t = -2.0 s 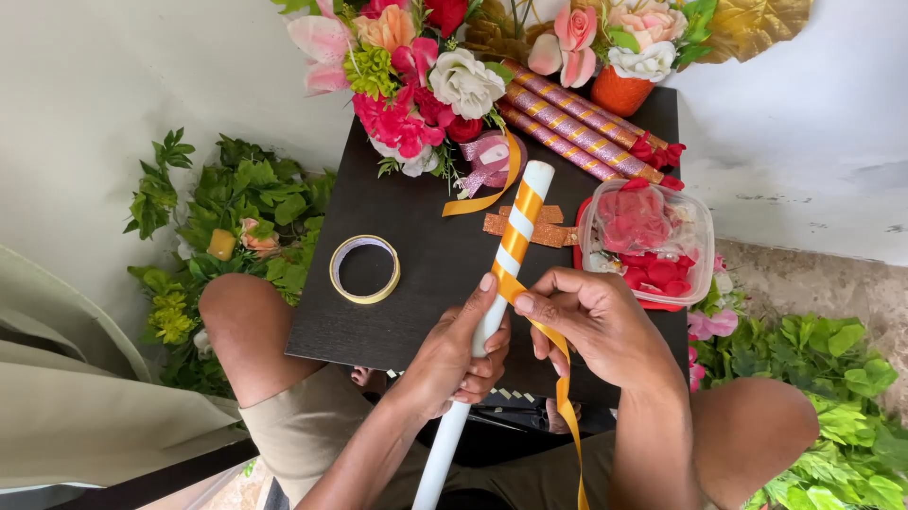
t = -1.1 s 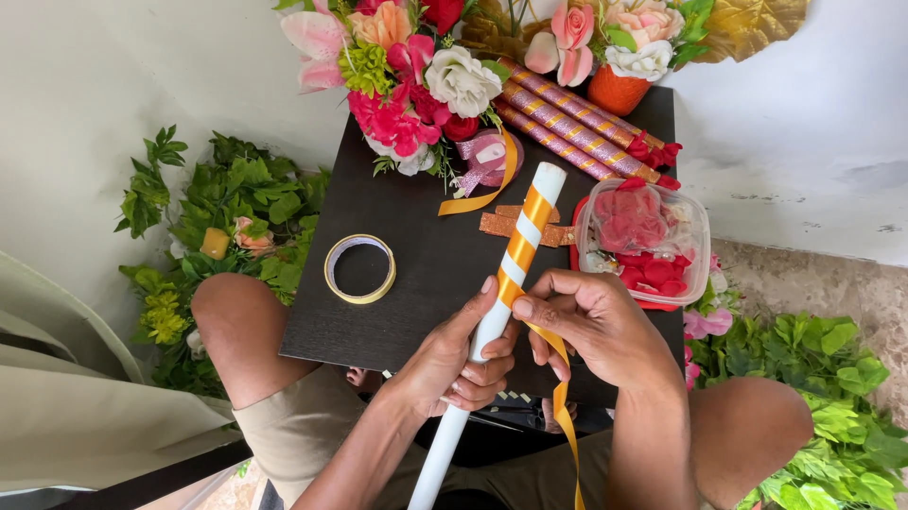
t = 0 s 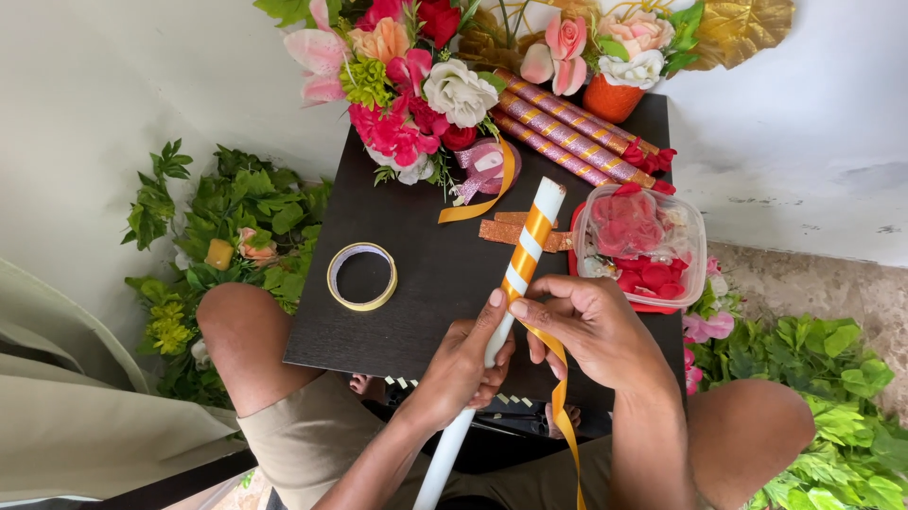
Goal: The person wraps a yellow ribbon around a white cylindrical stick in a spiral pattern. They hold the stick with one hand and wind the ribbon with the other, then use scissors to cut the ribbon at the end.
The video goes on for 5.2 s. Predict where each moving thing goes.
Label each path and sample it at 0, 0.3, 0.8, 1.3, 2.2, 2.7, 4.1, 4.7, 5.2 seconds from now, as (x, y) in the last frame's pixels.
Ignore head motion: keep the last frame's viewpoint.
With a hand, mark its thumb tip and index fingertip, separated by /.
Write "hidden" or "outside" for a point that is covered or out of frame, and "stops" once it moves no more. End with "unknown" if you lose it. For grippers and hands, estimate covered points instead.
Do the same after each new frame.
left hand: (500, 288)/(491, 362) (498, 284)/(490, 356) (478, 275)/(475, 347) (481, 272)/(478, 351) (489, 288)/(475, 363) (502, 278)/(508, 365) (483, 283)/(473, 355) (489, 289)/(478, 364) (493, 293)/(477, 368)
right hand: (512, 310)/(516, 326) (512, 305)/(508, 319) (510, 311)/(525, 336) (510, 311)/(526, 334) (513, 321)/(496, 323) (522, 315)/(513, 327) (506, 313)/(527, 339) (510, 320)/(529, 343) (511, 323)/(504, 334)

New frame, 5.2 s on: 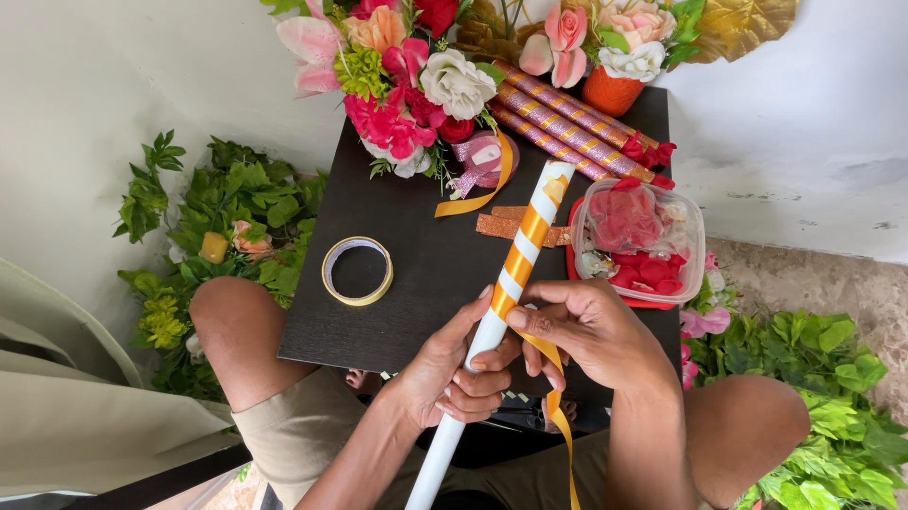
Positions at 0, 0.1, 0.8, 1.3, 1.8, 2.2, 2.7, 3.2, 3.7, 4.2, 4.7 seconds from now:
white cylindrical stick: (490, 333) (491, 334) (493, 333) (482, 328) (484, 326) (486, 329) (492, 331) (498, 328) (496, 323) (481, 317) (485, 319)
yellow satin ribbon: (522, 329) (524, 329) (521, 322) (515, 318) (512, 316) (511, 319) (515, 322) (519, 317) (516, 314) (508, 303) (506, 302)
left hand: (491, 289)/(474, 364) (492, 291)/(477, 365) (495, 295)/(487, 366) (483, 284)/(476, 356) (483, 281)/(478, 356) (484, 287)/(479, 361) (488, 292)/(478, 366) (501, 302)/(503, 369) (497, 291)/(484, 363) (483, 281)/(471, 353) (484, 281)/(476, 356)
right hand: (509, 319)/(502, 330) (510, 320)/(502, 330) (507, 312)/(507, 325) (505, 316)/(521, 339) (503, 314)/(522, 338) (504, 319)/(523, 343) (506, 323)/(502, 337) (511, 312)/(506, 326) (508, 309)/(505, 320) (505, 312)/(520, 334) (506, 312)/(523, 336)

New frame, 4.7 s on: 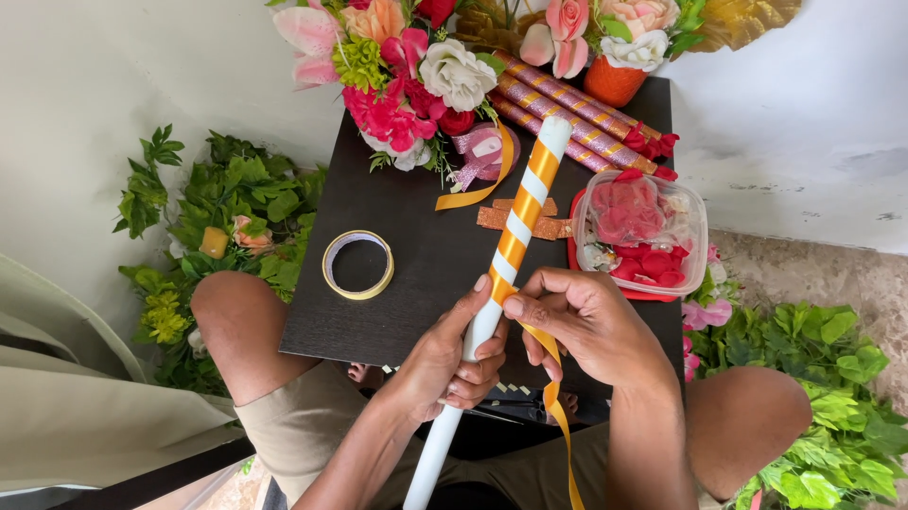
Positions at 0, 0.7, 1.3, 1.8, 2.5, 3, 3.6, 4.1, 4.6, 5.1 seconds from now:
white cylindrical stick: (487, 313) (498, 315) (504, 304) (484, 300) (486, 306) (489, 310) (495, 312) (504, 305) (489, 300) (485, 303)
left hand: (485, 275)/(477, 350) (486, 272)/(489, 353) (503, 280)/(507, 354) (477, 260)/(484, 338) (473, 262)/(478, 341) (477, 266)/(477, 346) (483, 274)/(478, 354) (503, 288)/(494, 356) (486, 269)/(488, 345) (476, 266)/(478, 344)
right hand: (508, 306)/(524, 330) (514, 308)/(511, 325) (517, 298)/(505, 305) (512, 300)/(509, 325) (508, 302)/(514, 328) (509, 307)/(511, 327) (512, 312)/(501, 318) (514, 302)/(508, 310) (518, 305)/(514, 322) (509, 304)/(512, 326)

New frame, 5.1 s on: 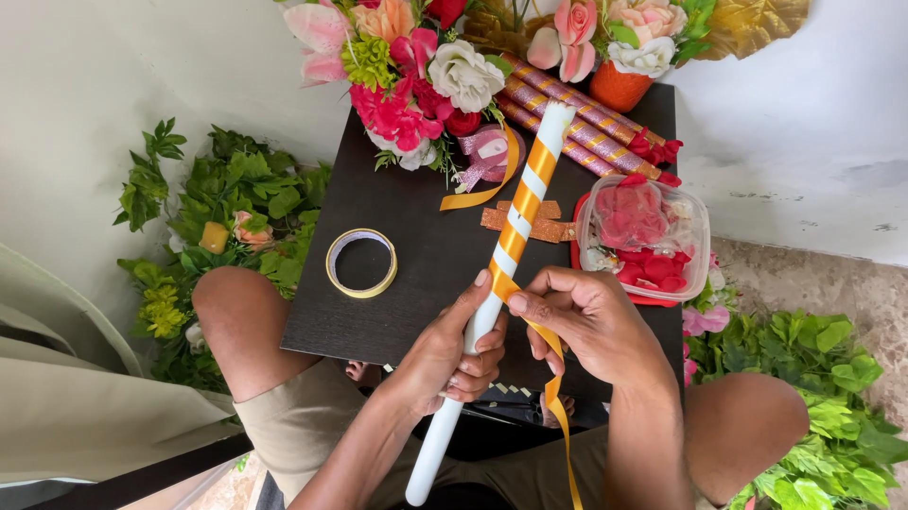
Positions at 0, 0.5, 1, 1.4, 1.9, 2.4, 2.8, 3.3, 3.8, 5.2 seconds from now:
white cylindrical stick: (490, 303) (498, 307) (500, 310) (512, 309) (511, 300) (495, 289) (495, 292) (503, 295) (511, 298) (503, 270)
left hand: (482, 266)/(482, 344) (484, 273)/(481, 350) (485, 279)/(480, 355) (506, 279)/(515, 363) (509, 283)/(495, 353) (486, 267)/(488, 340) (483, 262)/(486, 338) (486, 267)/(486, 341) (489, 277)/(488, 352) (489, 269)/(491, 344)
right hand: (514, 305)/(516, 327) (515, 310)/(519, 330) (513, 311)/(507, 310) (524, 314)/(514, 321) (518, 300)/(510, 309) (518, 303)/(516, 319) (515, 304)/(516, 324) (514, 305)/(516, 323) (516, 316)/(506, 318) (521, 306)/(519, 324)

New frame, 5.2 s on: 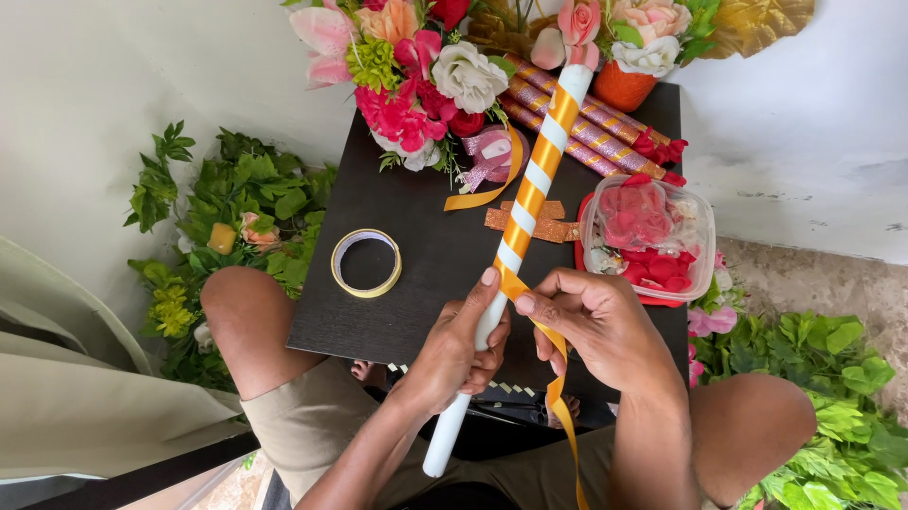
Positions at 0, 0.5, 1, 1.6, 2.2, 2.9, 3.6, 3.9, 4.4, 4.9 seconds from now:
white cylindrical stick: (506, 269) (507, 274) (512, 278) (517, 286) (530, 270) (519, 262) (513, 270) (517, 267) (520, 274) (528, 274)
left hand: (492, 268)/(494, 343) (492, 262)/(495, 341) (489, 268)/(488, 344) (491, 273)/(488, 350) (510, 276)/(518, 352) (503, 272)/(495, 347) (498, 270)/(487, 347) (500, 270)/(491, 348) (501, 274)/(483, 354) (512, 269)/(509, 355)
right hand: (524, 305)/(522, 323) (521, 304)/(520, 325) (522, 307)/(523, 328) (522, 310)/(512, 317) (529, 294)/(518, 300) (525, 302)/(531, 325) (518, 303)/(529, 328) (519, 302)/(535, 329) (522, 306)/(515, 296) (527, 300)/(519, 309)

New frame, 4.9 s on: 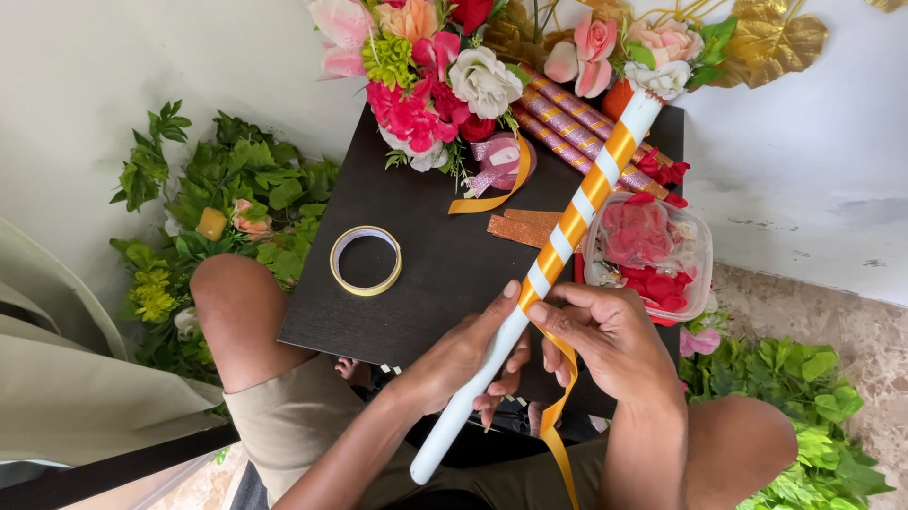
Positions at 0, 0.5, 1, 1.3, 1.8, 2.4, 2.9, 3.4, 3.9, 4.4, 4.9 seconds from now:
white cylindrical stick: (535, 286) (526, 280) (513, 278) (512, 281) (518, 288) (522, 295) (532, 277) (518, 270) (513, 274) (521, 275) (533, 275)
yellow satin ribbon: (531, 297) (522, 290) (514, 293) (512, 295) (515, 301) (519, 303) (522, 294) (515, 294) (510, 296) (513, 301) (516, 308)
left hand: (520, 280)/(510, 366) (513, 285)/(492, 359) (496, 268)/(491, 356) (490, 272)/(487, 355) (491, 279)/(482, 364) (505, 287)/(483, 367) (512, 290)/(500, 364) (500, 281)/(484, 355) (494, 276)/(480, 354) (500, 281)/(483, 361) (502, 291)/(482, 369)
right hand: (531, 312)/(522, 321) (523, 307)/(515, 316) (520, 315)/(519, 335) (518, 314)/(520, 336) (519, 319)/(520, 337) (521, 319)/(517, 337) (521, 311)/(514, 322) (521, 314)/(520, 332) (514, 315)/(524, 339) (517, 317)/(525, 339) (520, 326)/(511, 330)

